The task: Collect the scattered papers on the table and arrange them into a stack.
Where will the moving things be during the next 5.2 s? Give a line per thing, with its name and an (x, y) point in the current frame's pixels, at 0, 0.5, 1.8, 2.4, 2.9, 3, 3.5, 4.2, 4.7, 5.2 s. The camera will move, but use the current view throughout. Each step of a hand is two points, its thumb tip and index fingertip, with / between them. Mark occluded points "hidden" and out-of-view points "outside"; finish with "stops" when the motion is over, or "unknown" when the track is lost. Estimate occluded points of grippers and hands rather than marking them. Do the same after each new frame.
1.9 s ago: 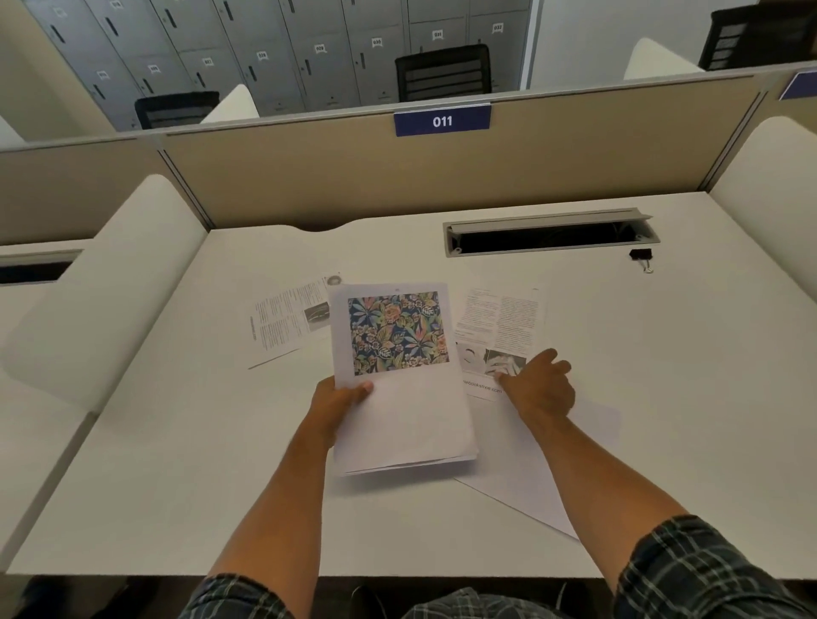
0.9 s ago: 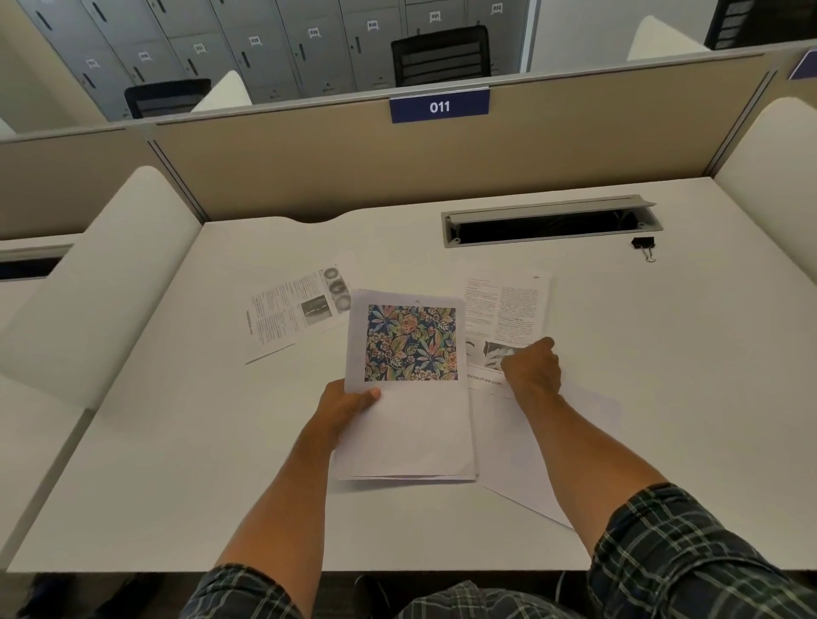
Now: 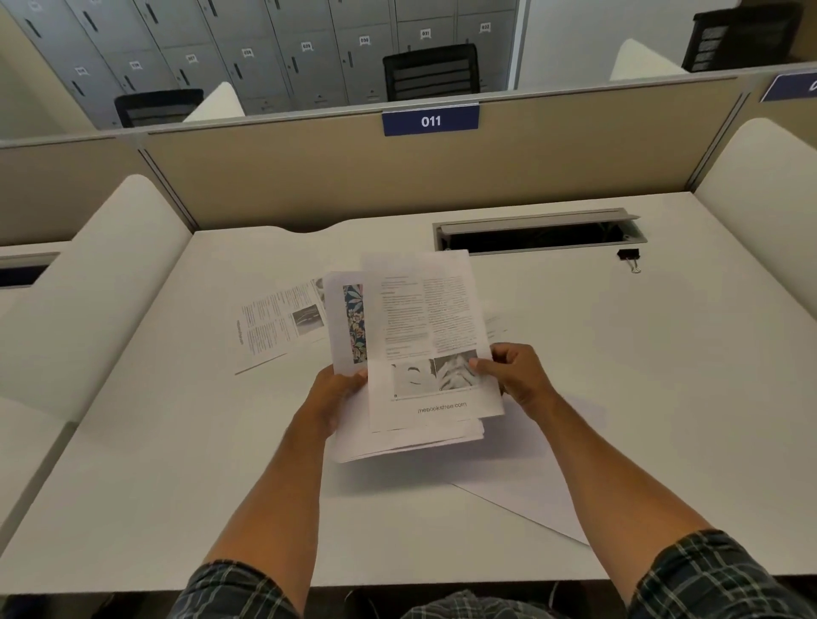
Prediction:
stack of papers: (398, 376) (427, 370) (451, 350) (400, 389) (398, 403) (398, 404) (372, 395) (353, 394) (369, 403) (377, 409)
printed sheet with two photos: (426, 340) (439, 344) (451, 353) (400, 389) (398, 403) (398, 404) (372, 395) (353, 394) (369, 403) (377, 409)
printed text sheets: (498, 332) hidden hidden (485, 350) (480, 349) (479, 348) (488, 319) (473, 321) (452, 346) (450, 336)
left hand: (375, 374)/(370, 364) (371, 349)/(387, 352) (428, 373)/(416, 330) (378, 391)/(370, 382) (381, 403)/(372, 396) (380, 403)/(372, 396) (355, 400)/(351, 391) (337, 408)/(339, 394) (352, 413)/(349, 400) (358, 414)/(354, 403)
right hand: (468, 365)/(471, 363) (459, 351)/(459, 324) (484, 357)/(487, 330) (458, 364)/(506, 347) (472, 364)/(521, 347) (478, 363)/(512, 351) (510, 336)/(519, 334) (502, 311)/(510, 307) (470, 352)/(512, 336) (470, 315)/(480, 320)

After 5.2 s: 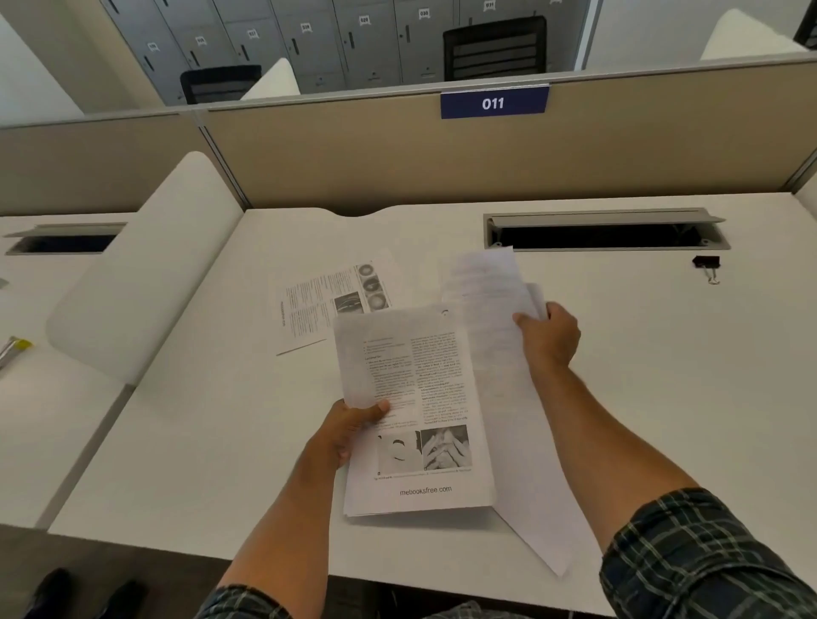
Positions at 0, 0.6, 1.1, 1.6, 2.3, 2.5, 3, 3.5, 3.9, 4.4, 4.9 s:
stack of papers: (412, 407) (421, 410) (437, 402) (459, 383) (471, 349) (477, 323) (488, 354) (519, 344) (527, 330) (526, 339) (533, 362)
printed text sheets: (495, 338) (548, 185) (474, 362) (459, 371) (471, 349) (477, 326) (488, 354) (519, 344) (527, 330) (526, 339) (533, 362)
printed sheet with round pictures: (333, 300) (333, 300) (333, 300) (333, 300) (333, 300) (333, 300) (333, 300) (335, 299) (348, 302) (351, 307) (377, 312)
left hand: (393, 410)/(390, 397) (400, 406)/(390, 399) (407, 382)/(403, 375) (403, 381)/(413, 379) (441, 359)/(435, 328) (453, 361)/(444, 312) (436, 345)/(441, 344) (371, 338)/(357, 328) (371, 351)/(363, 319) (358, 336)/(363, 329) (351, 344)/(369, 327)
right hand: (519, 317)/(530, 324) (592, 188)/(616, 186) (512, 335)/(513, 320) (498, 331)/(494, 332) (505, 343)/(513, 303) (509, 340)/(511, 299) (512, 358)/(518, 344) (535, 354)/(545, 335) (543, 344)/(553, 326) (541, 351)/(554, 333) (548, 369)/(560, 354)

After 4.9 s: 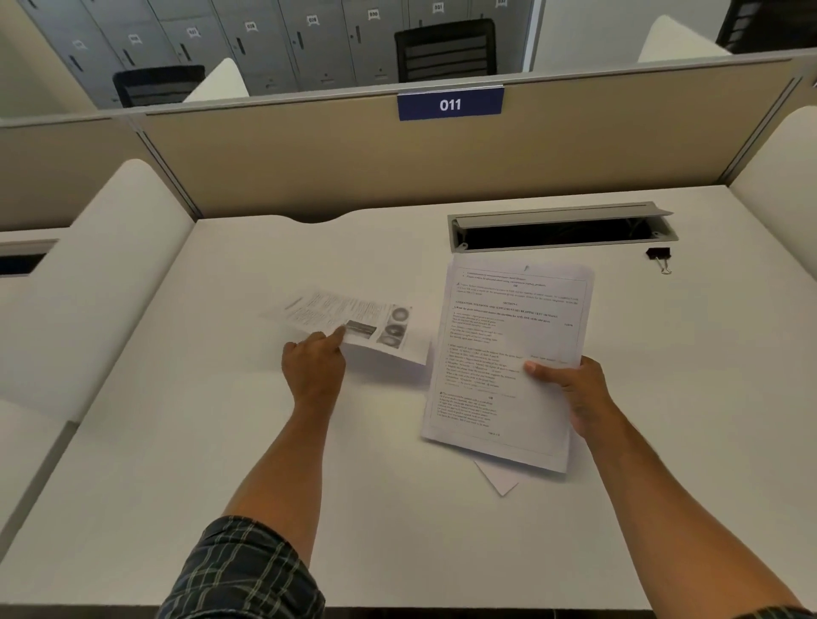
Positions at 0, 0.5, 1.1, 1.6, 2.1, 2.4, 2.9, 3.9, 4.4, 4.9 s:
stack of papers: (508, 364) (496, 370) (461, 374) (453, 375) (454, 377) (430, 382) (402, 407) (434, 396) (454, 390) (474, 367)
printed sheet with round pictures: (347, 324) (368, 295) (472, 384) (460, 383) (459, 386) (432, 387) (404, 411) hidden hidden hidden
sheet with table and blank back: (500, 475) (500, 475) (500, 475) (500, 475) (500, 475) (534, 427) (507, 385) (445, 372) (460, 387) (479, 378)
left hand: (322, 359)/(340, 339) (383, 335)/(380, 344) (480, 356)/(474, 319) (413, 358)/(408, 352) (430, 382)/(424, 360) (407, 375)/(398, 368) (379, 400)/(369, 396) (391, 364)/(403, 368) (394, 364)/(409, 370) (446, 380)/(436, 335)
right hand: (523, 370)/(534, 353) (512, 378)/(523, 357) (489, 364)/(485, 370) (528, 322)/(480, 336) (483, 382)/(480, 361) (521, 401)/(571, 385) (543, 386)/(556, 379) (395, 428)/(393, 387) (492, 357)/(485, 345) (512, 378)/(516, 337)

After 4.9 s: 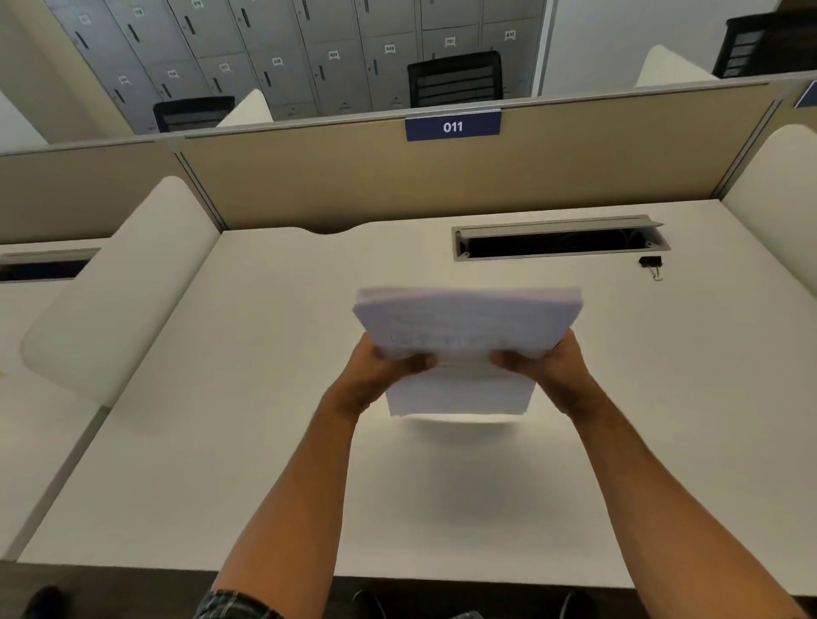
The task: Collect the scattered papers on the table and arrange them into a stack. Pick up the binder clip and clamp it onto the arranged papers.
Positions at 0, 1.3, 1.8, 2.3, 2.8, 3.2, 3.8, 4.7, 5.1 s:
stack of papers: (463, 351) (461, 410) (465, 424) stops
sheet with table and blank back: (463, 354) (461, 410) (465, 424) hidden hidden hidden hidden hidden hidden
black binder clip: (651, 263) (651, 263) (651, 263) (651, 263) (651, 263) (655, 257) (653, 266) (581, 310) (509, 328)
left hand: (437, 359)/(430, 321) (412, 391)/(411, 386) (399, 409)/(402, 412) (492, 332)/(489, 323) (600, 286)/(600, 273) (638, 277)/(640, 262) (642, 277)/(646, 266) (581, 311)/(577, 305) (502, 344)/(504, 345)
right hand: (495, 357)/(499, 322) (504, 377)/(509, 373) (508, 396)/(524, 393) (553, 336)/(563, 327) (643, 289)/(645, 287) (664, 286)/(661, 282) (661, 280)/(661, 284) (579, 321)/(582, 333) (502, 342)/(509, 357)

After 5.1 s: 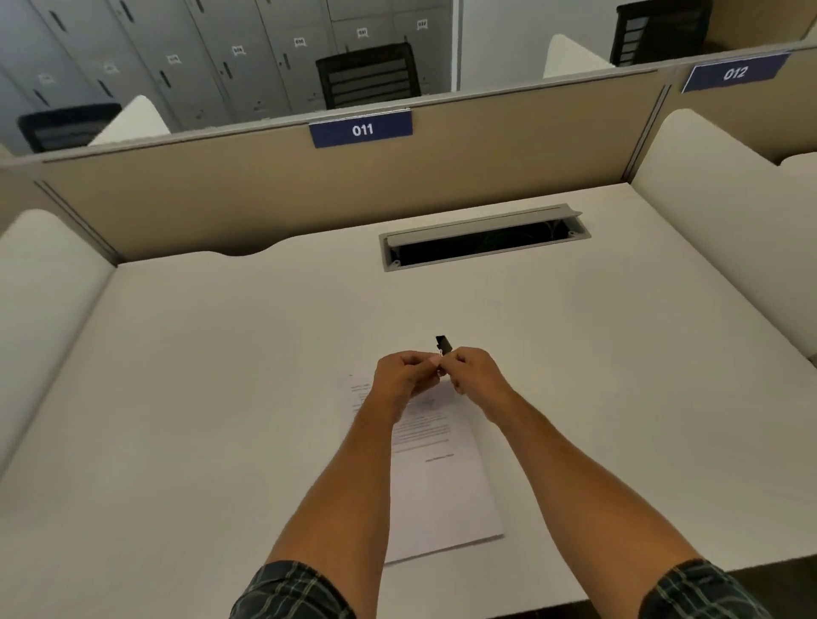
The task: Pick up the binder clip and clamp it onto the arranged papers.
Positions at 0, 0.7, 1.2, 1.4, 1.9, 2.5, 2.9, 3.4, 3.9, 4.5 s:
black binder clip: (443, 345) (385, 374) (391, 376) (391, 377) (393, 376) (399, 373) (397, 378) stops
left hand: (438, 362)/(441, 362) (381, 385)/(385, 391) (382, 385)/(384, 384) (382, 382)/(378, 386) (384, 375)/(392, 374) (390, 380)/(393, 371) (386, 376)/(390, 370) (393, 390)/(390, 369) (397, 394)/(395, 370) (390, 388)/(383, 375)
right hand: (438, 360)/(446, 375) (384, 386)/(398, 400) (412, 374)/(412, 386) (414, 368)/(413, 379) (401, 368)/(396, 377) (393, 389)/(401, 382) (384, 403)/(389, 376) (385, 392)/(382, 376) (402, 387)/(389, 369) (386, 398)/(384, 384)

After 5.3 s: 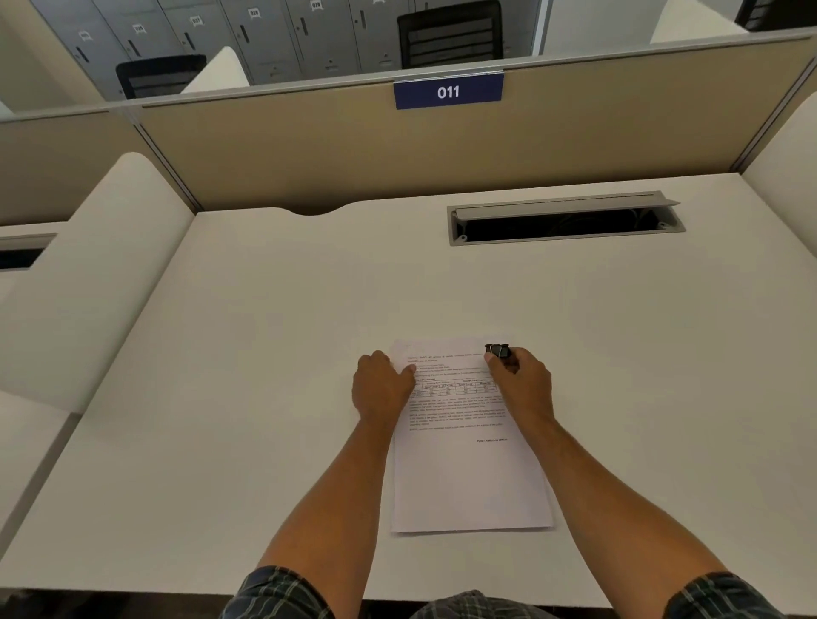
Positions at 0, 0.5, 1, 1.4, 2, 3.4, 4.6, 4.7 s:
stack of papers: (462, 431) (463, 430) (466, 428) (458, 398) (460, 372) (435, 358) (474, 388) (472, 389)
black binder clip: (498, 351) (501, 363) (517, 357) (549, 352) hidden (569, 374) (443, 329) (443, 330)
left hand: (412, 364)/(387, 364) (434, 369)/(413, 376) (436, 375)/(431, 365) (422, 351)/(412, 333) (436, 358)/(427, 333) (411, 331)/(401, 328) (442, 349)/(435, 335) (441, 350)/(433, 336)
right hand: (491, 354)/(494, 357) (490, 362)/(494, 356) (514, 357)/(508, 356) (552, 335)/(547, 341) (552, 307)/(529, 342) (557, 374)/(557, 366) (455, 343)/(457, 307) (458, 346)/(457, 307)

